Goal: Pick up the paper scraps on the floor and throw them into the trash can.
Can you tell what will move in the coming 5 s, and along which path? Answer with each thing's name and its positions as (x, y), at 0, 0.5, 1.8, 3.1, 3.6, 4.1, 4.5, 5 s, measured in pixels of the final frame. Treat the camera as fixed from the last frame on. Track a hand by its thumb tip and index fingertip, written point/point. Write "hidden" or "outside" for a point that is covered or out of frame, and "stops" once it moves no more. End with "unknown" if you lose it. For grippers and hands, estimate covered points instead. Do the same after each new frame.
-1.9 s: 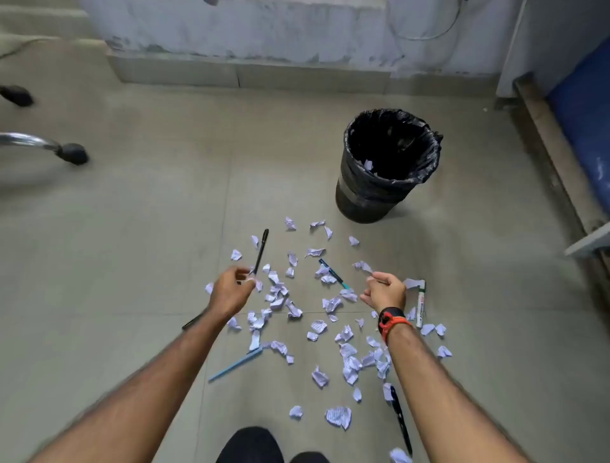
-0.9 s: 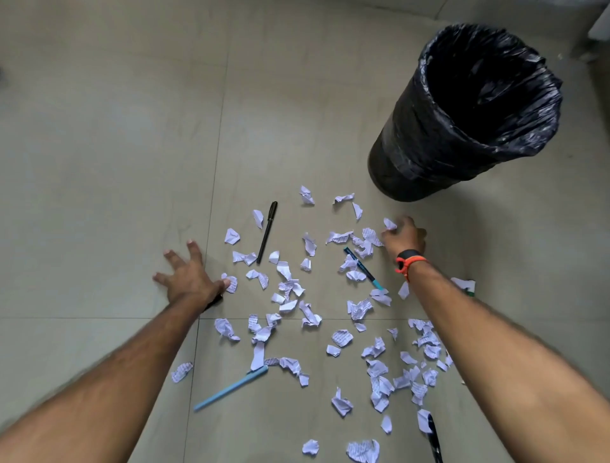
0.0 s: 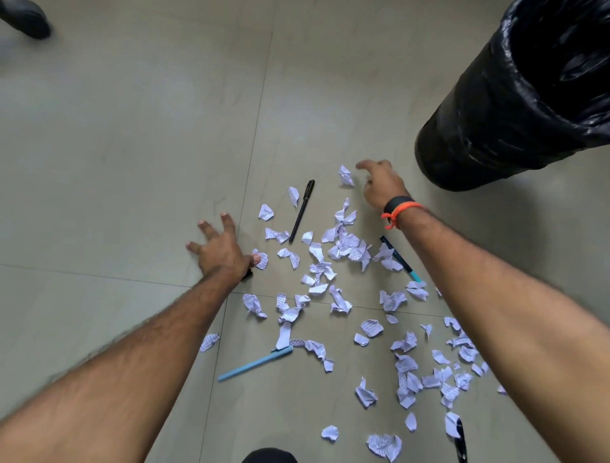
bunch of white paper scraps: (334, 239) (309, 249) (310, 267) (305, 286) (333, 280) (340, 281) (327, 282) (381, 248)
left hand: (261, 255)/(222, 213) (260, 256)/(223, 213) (279, 260)/(272, 242) (249, 322)/(230, 307) (326, 299)/(292, 268) (327, 304)/(309, 246) (325, 298)/(324, 280) (368, 258)/(373, 246)
right hand: (376, 185)/(359, 170) (304, 197)/(286, 185) (345, 258)/(324, 224) (355, 301)/(346, 267) (373, 293)/(371, 274) (370, 269)/(370, 242) (342, 291)/(333, 275) (398, 265)/(404, 262)

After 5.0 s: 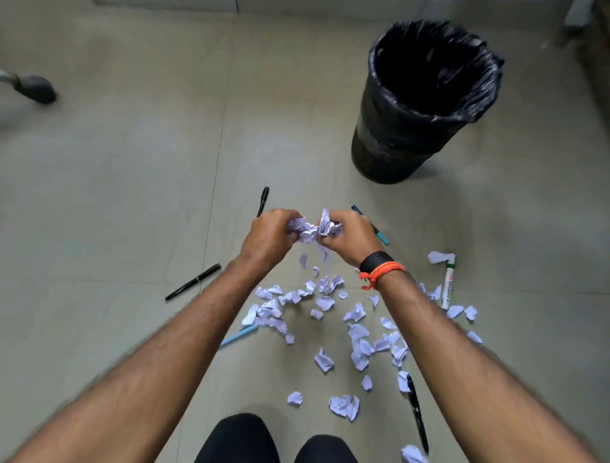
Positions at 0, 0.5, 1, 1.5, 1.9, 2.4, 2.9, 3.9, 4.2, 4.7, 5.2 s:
bunch of white paper scraps: (314, 228) (414, 97) (431, 72) (439, 91) hidden hidden hidden hidden hidden hidden hidden
left hand: (297, 233)/(301, 224) (386, 106)/(381, 104) (429, 66)/(407, 63) (386, 97)/(395, 80) (339, 173)/(346, 166) (291, 291)/(296, 275) (312, 329)/(341, 293) (309, 320)/(342, 294) (308, 319)/(340, 294) (311, 321)/(340, 294) (313, 337)/(334, 314)
right hand: (321, 236)/(327, 234) (426, 103)/(434, 108) (437, 87)/(460, 60) (464, 91)/(455, 66) (436, 128)/(438, 120) (383, 276)/(390, 265) (425, 280)/(434, 261) (463, 332)/(462, 311) (470, 346)/(468, 321) (445, 359)/(445, 337) (441, 435)/(444, 424)

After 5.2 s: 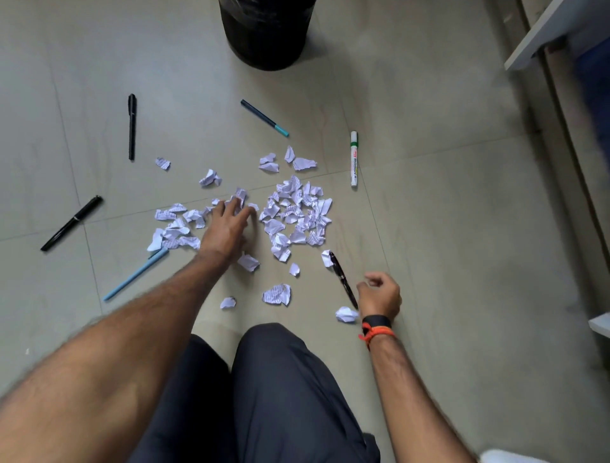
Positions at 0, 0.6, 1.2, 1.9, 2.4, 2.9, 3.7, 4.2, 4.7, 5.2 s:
bunch of white paper scraps: hidden hidden hidden (267, 195) (258, 183) (236, 180) (217, 185) (225, 61) outside hidden
left hand: (233, 244)/(248, 216) (236, 297)/(232, 268) (245, 280)/(237, 250) (205, 243)/(166, 223) (188, 198)/(164, 180) (193, 177)/(168, 155) (196, 195)/(205, 188) (187, 72)/(193, 65) outside (203, 61)/(202, 45)
right hand: (362, 287)/(363, 278) (325, 286)/(330, 275) (268, 281)/(285, 260) (296, 224)/(304, 199) (311, 172)/(312, 156) (283, 159)/(276, 140) (234, 182)/(226, 173) (238, 75)/(239, 68) outside (237, 42)/(233, 32)

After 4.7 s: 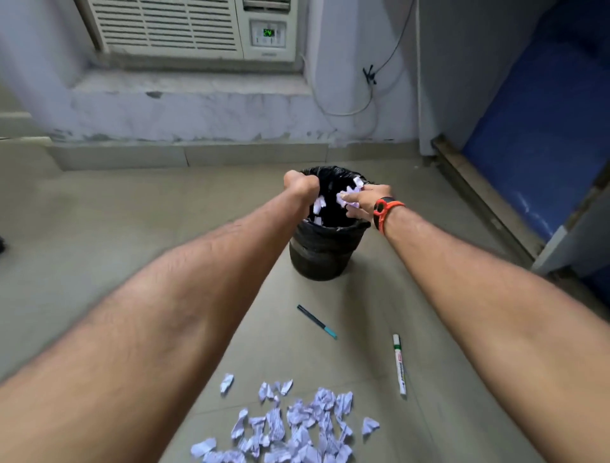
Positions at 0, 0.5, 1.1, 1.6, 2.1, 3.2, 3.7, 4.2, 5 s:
bunch of white paper scraps: (259, 428) (259, 428) (241, 443) (235, 439) (246, 412) (331, 218) hidden hidden hidden
bunch of white paper scraps: (327, 410) (327, 410) (327, 410) (327, 410) (327, 410) (327, 410) (327, 410) (318, 424) (306, 439)
left hand: (313, 186)/(309, 183) (281, 300)/(282, 288) (228, 455)/(214, 386) (226, 448)/(242, 395) (233, 412)/(229, 412) (307, 212)/(318, 194) (304, 315)/(310, 307) outside/(278, 393) (278, 440)/(289, 430)
right hand: (341, 201)/(347, 195) (307, 287)/(304, 282) (267, 459)/(261, 380) outside/(234, 419) (259, 409)/(256, 407) (334, 202)/(343, 186) (321, 313)/(317, 303) outside/(340, 388) (320, 441)/(313, 429)

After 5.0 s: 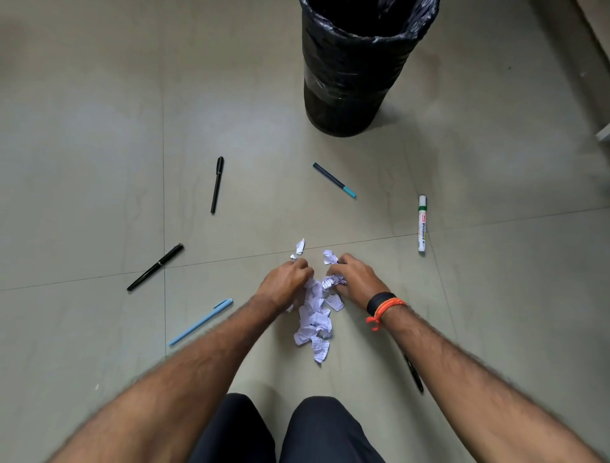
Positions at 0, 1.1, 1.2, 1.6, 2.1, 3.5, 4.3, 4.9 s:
bunch of white paper scraps: (322, 284) outside outside hidden hidden hidden hidden hidden
bunch of white paper scraps: (315, 327) (315, 327) (315, 327) (315, 327) (315, 327) (337, 288) (307, 277) (313, 269)
left hand: (295, 284)/(305, 277) outside outside (333, 34)/(334, 5) (297, 244)/(317, 237) (289, 284)/(292, 282) (285, 286)/(294, 235) (292, 272)/(291, 272)
right hand: (335, 286)/(328, 277) outside outside (398, 23)/(387, 1) (327, 256)/(321, 253) (339, 295)/(341, 299) (302, 301)/(323, 246) (326, 274)/(320, 272)

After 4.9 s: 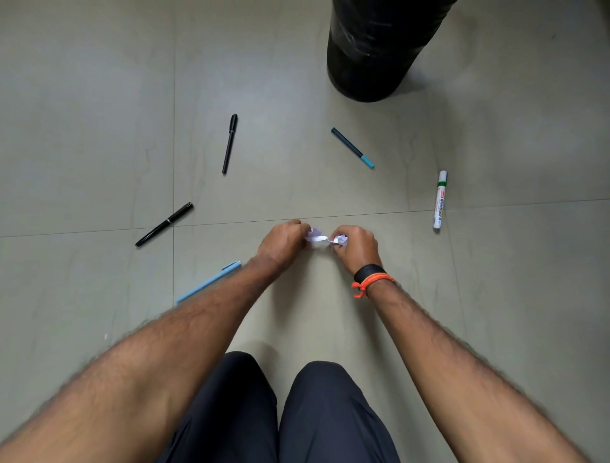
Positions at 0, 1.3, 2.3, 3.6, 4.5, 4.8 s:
bunch of white paper scraps: (324, 238) (320, 245) (391, 38) hidden hidden hidden
single white paper scrap: hidden hidden (372, 255) (365, 255) outside hidden
left hand: (303, 240)/(302, 239) (293, 241)/(301, 207) (357, 45)/(352, 46) (321, 238)/(325, 230) outside outside
right hand: (338, 244)/(331, 242) (341, 265)/(339, 256) (406, 47)/(414, 47) (364, 262)/(364, 250) outside outside

